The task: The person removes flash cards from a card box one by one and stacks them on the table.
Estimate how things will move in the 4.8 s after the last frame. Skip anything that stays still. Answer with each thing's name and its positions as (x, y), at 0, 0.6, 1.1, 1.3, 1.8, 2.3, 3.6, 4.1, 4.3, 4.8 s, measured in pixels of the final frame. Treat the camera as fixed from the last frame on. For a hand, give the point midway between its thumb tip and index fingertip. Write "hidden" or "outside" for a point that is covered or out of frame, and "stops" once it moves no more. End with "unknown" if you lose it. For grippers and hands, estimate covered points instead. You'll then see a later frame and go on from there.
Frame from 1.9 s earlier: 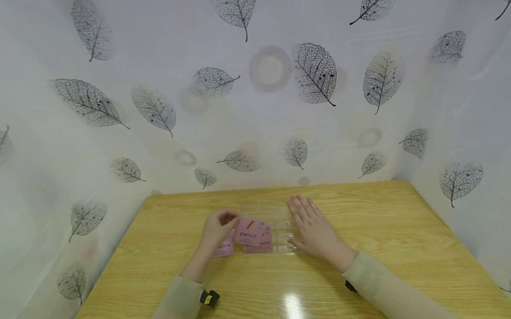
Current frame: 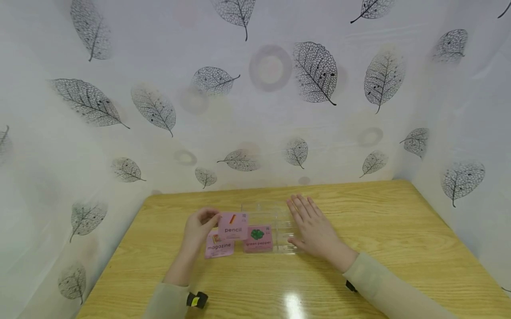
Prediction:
pink pencil flash card: (233, 226) (227, 230) (223, 234) (222, 236) (220, 237) (219, 239) (218, 239) (218, 239) (221, 243) (221, 243)
left hand: (219, 216) (213, 219) (209, 223) (208, 225) (206, 228) stops

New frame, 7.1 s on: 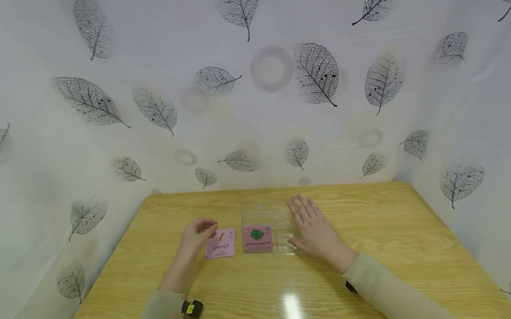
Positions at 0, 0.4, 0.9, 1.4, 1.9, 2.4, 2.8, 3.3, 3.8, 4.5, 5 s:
left hand: (216, 226) (219, 225) (221, 224) (226, 224) (231, 224) (234, 225) (237, 227) (239, 230) (241, 230) stops

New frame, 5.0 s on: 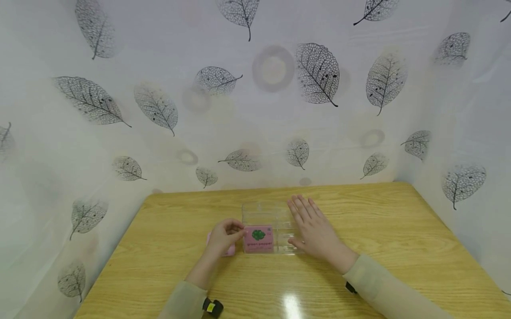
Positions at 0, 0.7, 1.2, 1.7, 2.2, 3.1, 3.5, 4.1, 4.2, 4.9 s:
pink green pepper flash card: (259, 239) (259, 239) (258, 238) (257, 236) (257, 234) (254, 231) (252, 231) (249, 229) (249, 229) (244, 228)
left hand: (244, 231) (244, 231) (243, 231) (243, 230) (243, 227) (241, 223) (238, 223) (235, 222) (235, 222) (230, 221)

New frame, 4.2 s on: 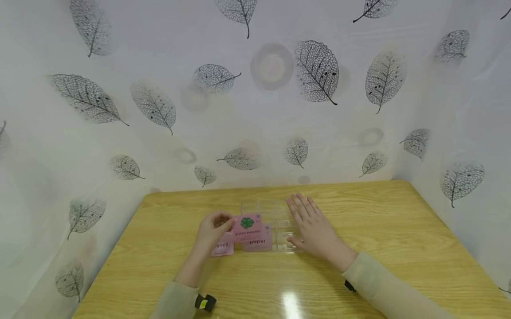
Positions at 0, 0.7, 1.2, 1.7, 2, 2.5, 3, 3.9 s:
pink green pepper flash card: (248, 228) (243, 227) (239, 226) (236, 226) (233, 227) (229, 230) (225, 232) (221, 239)
left hand: (234, 221) (229, 220) (224, 220) (221, 220) (217, 221) (214, 223) (210, 225) (207, 230)

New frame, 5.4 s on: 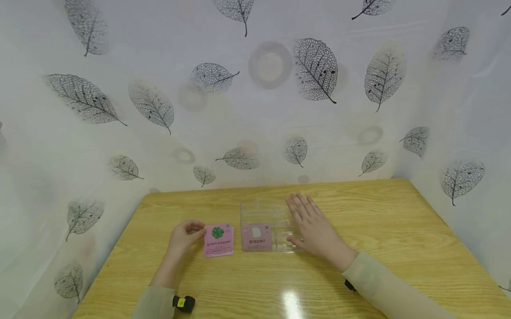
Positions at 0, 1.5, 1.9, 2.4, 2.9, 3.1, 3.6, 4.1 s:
left hand: (204, 230) (205, 227) (207, 227) (210, 227) (215, 227) (216, 227) (222, 227) (229, 226)

